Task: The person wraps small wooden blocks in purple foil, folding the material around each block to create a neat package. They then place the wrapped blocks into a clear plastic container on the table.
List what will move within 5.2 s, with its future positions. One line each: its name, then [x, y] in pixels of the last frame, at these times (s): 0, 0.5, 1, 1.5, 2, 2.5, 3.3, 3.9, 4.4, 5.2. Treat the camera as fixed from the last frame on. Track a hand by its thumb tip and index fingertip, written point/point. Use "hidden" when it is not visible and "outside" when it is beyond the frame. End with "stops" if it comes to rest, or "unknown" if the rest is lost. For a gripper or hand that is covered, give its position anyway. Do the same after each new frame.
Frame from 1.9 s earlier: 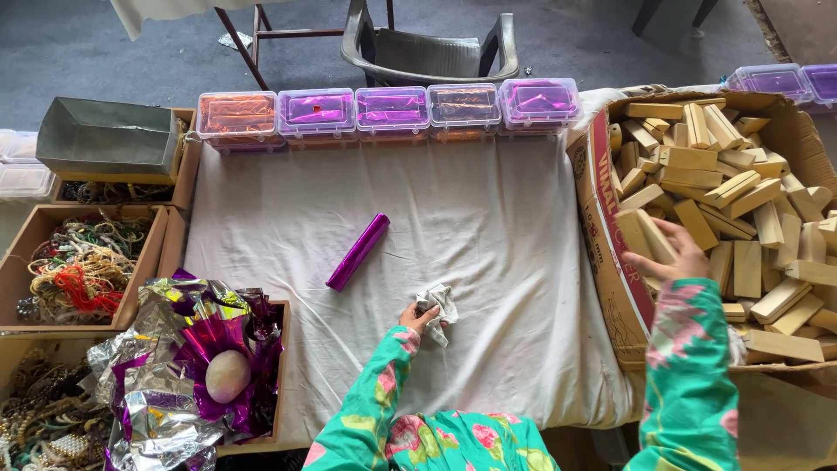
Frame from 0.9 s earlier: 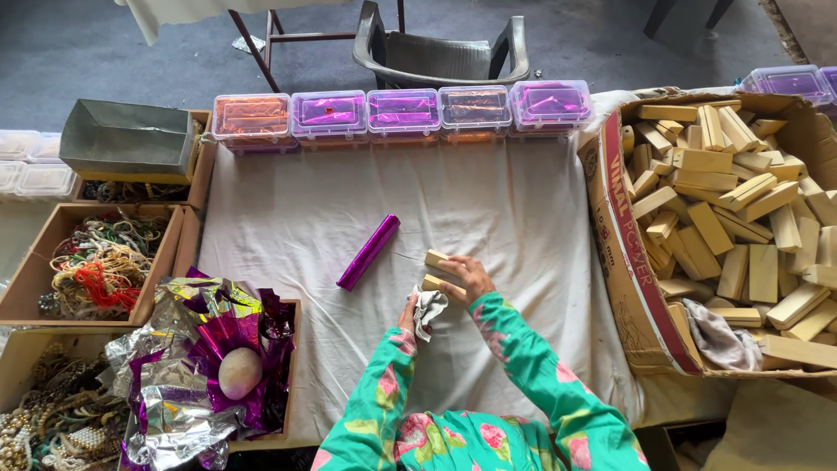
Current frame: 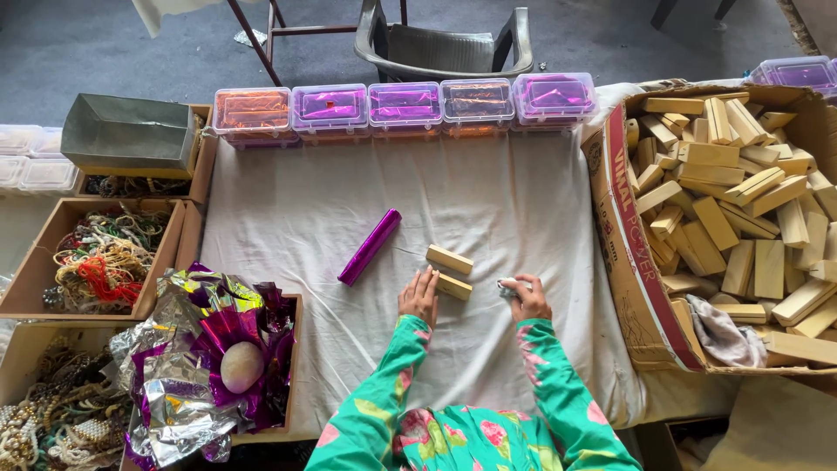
crumpled white rag: [507, 288] [504, 296] [443, 291] [450, 296] [453, 283] [461, 270] [464, 268] [445, 288] [469, 264] [442, 300]
left hand: [434, 294]/[434, 270] [441, 295]/[432, 291] [447, 306]/[445, 293] [444, 306]/[447, 294] [438, 304]/[443, 295] [437, 302]/[443, 292] [435, 298]/[443, 292] [435, 295]/[442, 290] [437, 292]/[451, 298] [451, 309]/[445, 292]
right hand: [515, 297]/[504, 281] [503, 304]/[501, 292] [454, 299]/[447, 285] [464, 309]/[448, 300] [459, 298]/[447, 289] [468, 279]/[456, 270] [465, 283]/[454, 273] [459, 301]/[441, 288] [477, 275]/[465, 265] [458, 308]/[444, 296]

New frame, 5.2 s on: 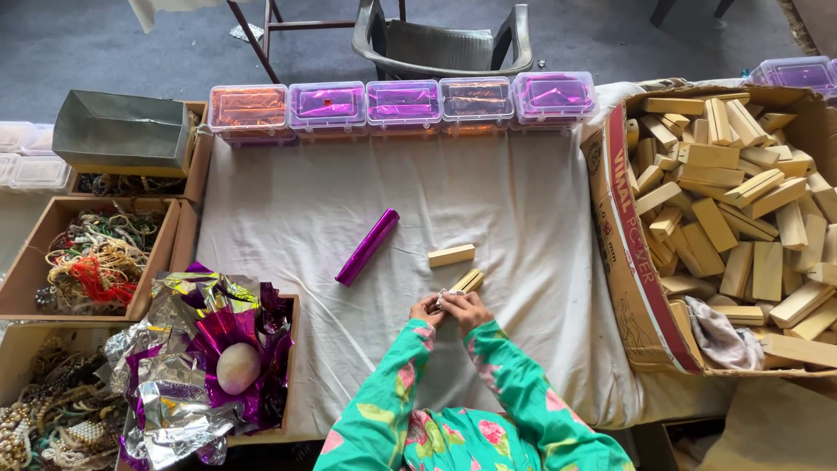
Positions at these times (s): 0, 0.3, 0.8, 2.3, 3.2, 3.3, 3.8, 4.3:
crumpled white rag: [443, 298] [468, 276] [460, 281] [466, 273] [474, 266] [470, 269] [465, 279] [472, 268]
left hand: [453, 307]/[447, 289] [454, 307]/[448, 289] [454, 304]/[449, 289] [456, 305]/[447, 289] [457, 308]/[446, 293] [458, 307]/[445, 289] [440, 292]/[449, 299] [440, 290]/[449, 301]
right hand: [460, 306]/[445, 294] [478, 287]/[463, 273] [471, 292]/[456, 279] [478, 284]/[466, 272] [481, 280]/[469, 269] [476, 279]/[466, 267] [476, 293]/[465, 280] [481, 284]/[468, 272]

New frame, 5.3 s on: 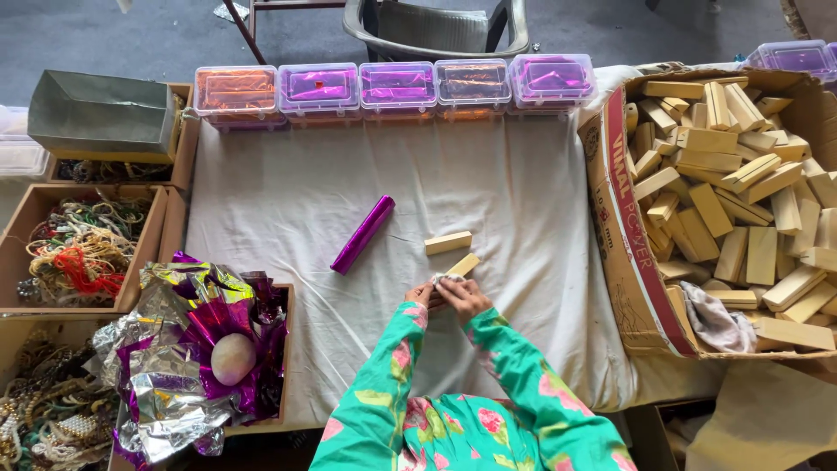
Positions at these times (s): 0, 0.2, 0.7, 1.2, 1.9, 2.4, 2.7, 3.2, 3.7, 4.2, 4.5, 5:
small wooden block: [462, 267] [452, 273] [463, 265] [460, 263] [456, 271] [451, 271] [450, 271] [469, 269] [466, 272] [458, 284] [469, 273] [461, 278]
crumpled white rag: [443, 280] [466, 255] [441, 280] [448, 273] [463, 256] [452, 262] [465, 253] [447, 280] [447, 284] [470, 265] [451, 285] [474, 259]
left hand: [433, 277]/[442, 281] [434, 276]/[443, 282] [435, 276]/[442, 278] [446, 288]/[442, 278] [449, 292]/[443, 283] [446, 290]/[437, 281] [441, 295]/[434, 284] [447, 296]/[438, 283] [449, 300]/[437, 280] [448, 306]/[443, 284] [445, 301]/[442, 282] [454, 302]/[444, 284]
right hand: [461, 293]/[445, 280] [473, 273]/[458, 260] [455, 293]/[440, 283] [457, 290]/[441, 279] [461, 273]/[451, 264] [463, 271]/[453, 258] [474, 267]/[463, 255] [455, 292]/[444, 280] [457, 297]/[443, 286] [470, 283]/[458, 271] [457, 303]/[442, 293] [474, 274]/[463, 263]

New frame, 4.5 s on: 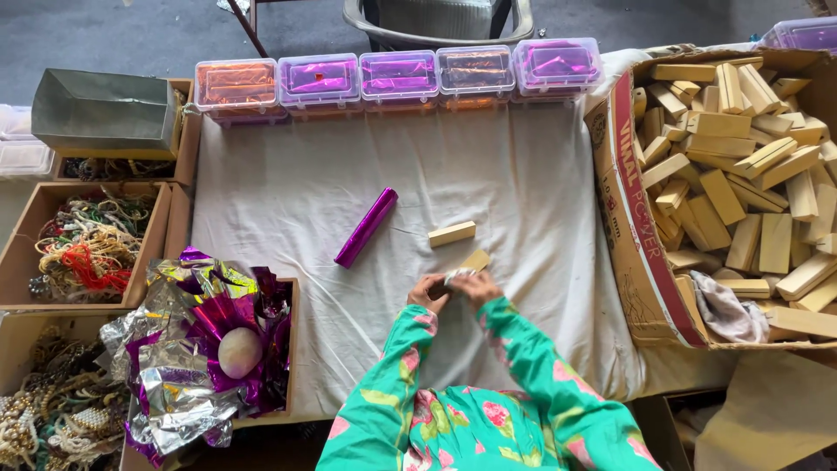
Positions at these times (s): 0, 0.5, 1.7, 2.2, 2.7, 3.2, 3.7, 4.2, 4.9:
small wooden block: [472, 264] [464, 270] [485, 229] stops
small wooden block: [451, 234] [451, 234] [449, 231] [463, 261] [454, 260] [456, 250] [456, 251] [459, 252] [454, 260]
crumpled white rag: [456, 276] [480, 249] [509, 282] [510, 279] [466, 242] [445, 263] [450, 263] [449, 266] [461, 235]
left hand: [451, 292]/[447, 273] [460, 293]/[449, 275] [435, 245]/[426, 224] [448, 271]/[447, 265] [442, 274]/[443, 265] [432, 268]/[440, 265] [434, 268]/[440, 264] [437, 272]/[442, 264] [449, 279]/[446, 264]
right hand: [463, 294]/[448, 284] [480, 264]/[469, 254] [509, 277]/[508, 264] [511, 272]/[511, 259] [473, 249]/[462, 238] [458, 273]/[443, 262] [454, 279]/[441, 268] [463, 282]/[443, 271] [466, 245]/[455, 234]

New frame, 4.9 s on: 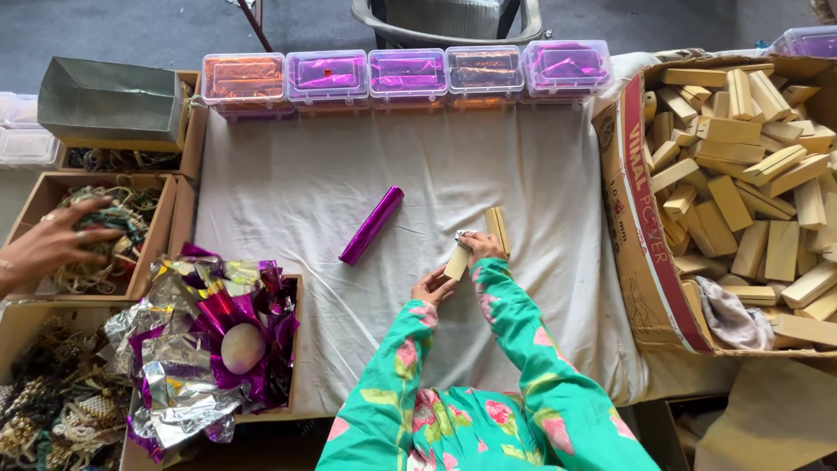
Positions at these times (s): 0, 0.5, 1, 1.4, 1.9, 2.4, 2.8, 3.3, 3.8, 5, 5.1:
crumpled white rag: [464, 237] [485, 255] [468, 257] [478, 248] [476, 250] [447, 270] [450, 266] [464, 257] [451, 272] [449, 268] [456, 269]
right hand: [470, 247]/[459, 236] [493, 269]/[487, 254] [473, 267]/[463, 255] [480, 263]/[469, 250] [480, 260]/[470, 249] [461, 277]/[447, 267] [468, 280]/[452, 266] [477, 272]/[458, 257] [464, 279]/[448, 269] [458, 279]/[446, 270] [469, 275]/[454, 264]

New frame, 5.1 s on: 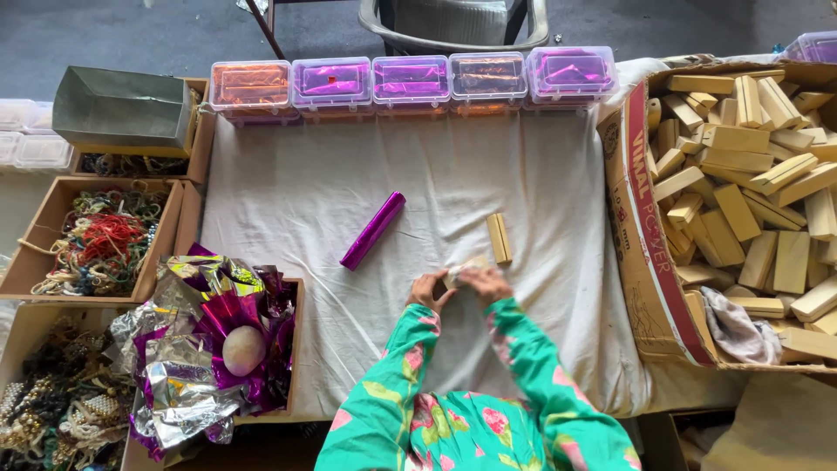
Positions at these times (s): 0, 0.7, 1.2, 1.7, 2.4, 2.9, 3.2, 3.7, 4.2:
small wooden block: [498, 238] [498, 238] [497, 229] [463, 269] [459, 272] [455, 271] [451, 266] [451, 259] [451, 259]
crumpled white rag: [462, 275] [560, 254] [567, 264] stops
left hand: [455, 290]/[444, 268] [457, 292]/[449, 273] [456, 288]/[443, 261] [449, 287]/[437, 265] [444, 290]/[447, 268] [446, 288]/[437, 263] [440, 283]/[432, 259] [434, 294]/[399, 262] [344, 337]/[330, 329]
right hand: [475, 280]/[461, 270] [552, 256]/[552, 240] [489, 243]/[504, 225] [483, 280]/[472, 263] [475, 288]/[459, 267] [473, 283]/[459, 262] [473, 280]/[458, 258] [517, 268]/[535, 243] [484, 279]/[486, 259]

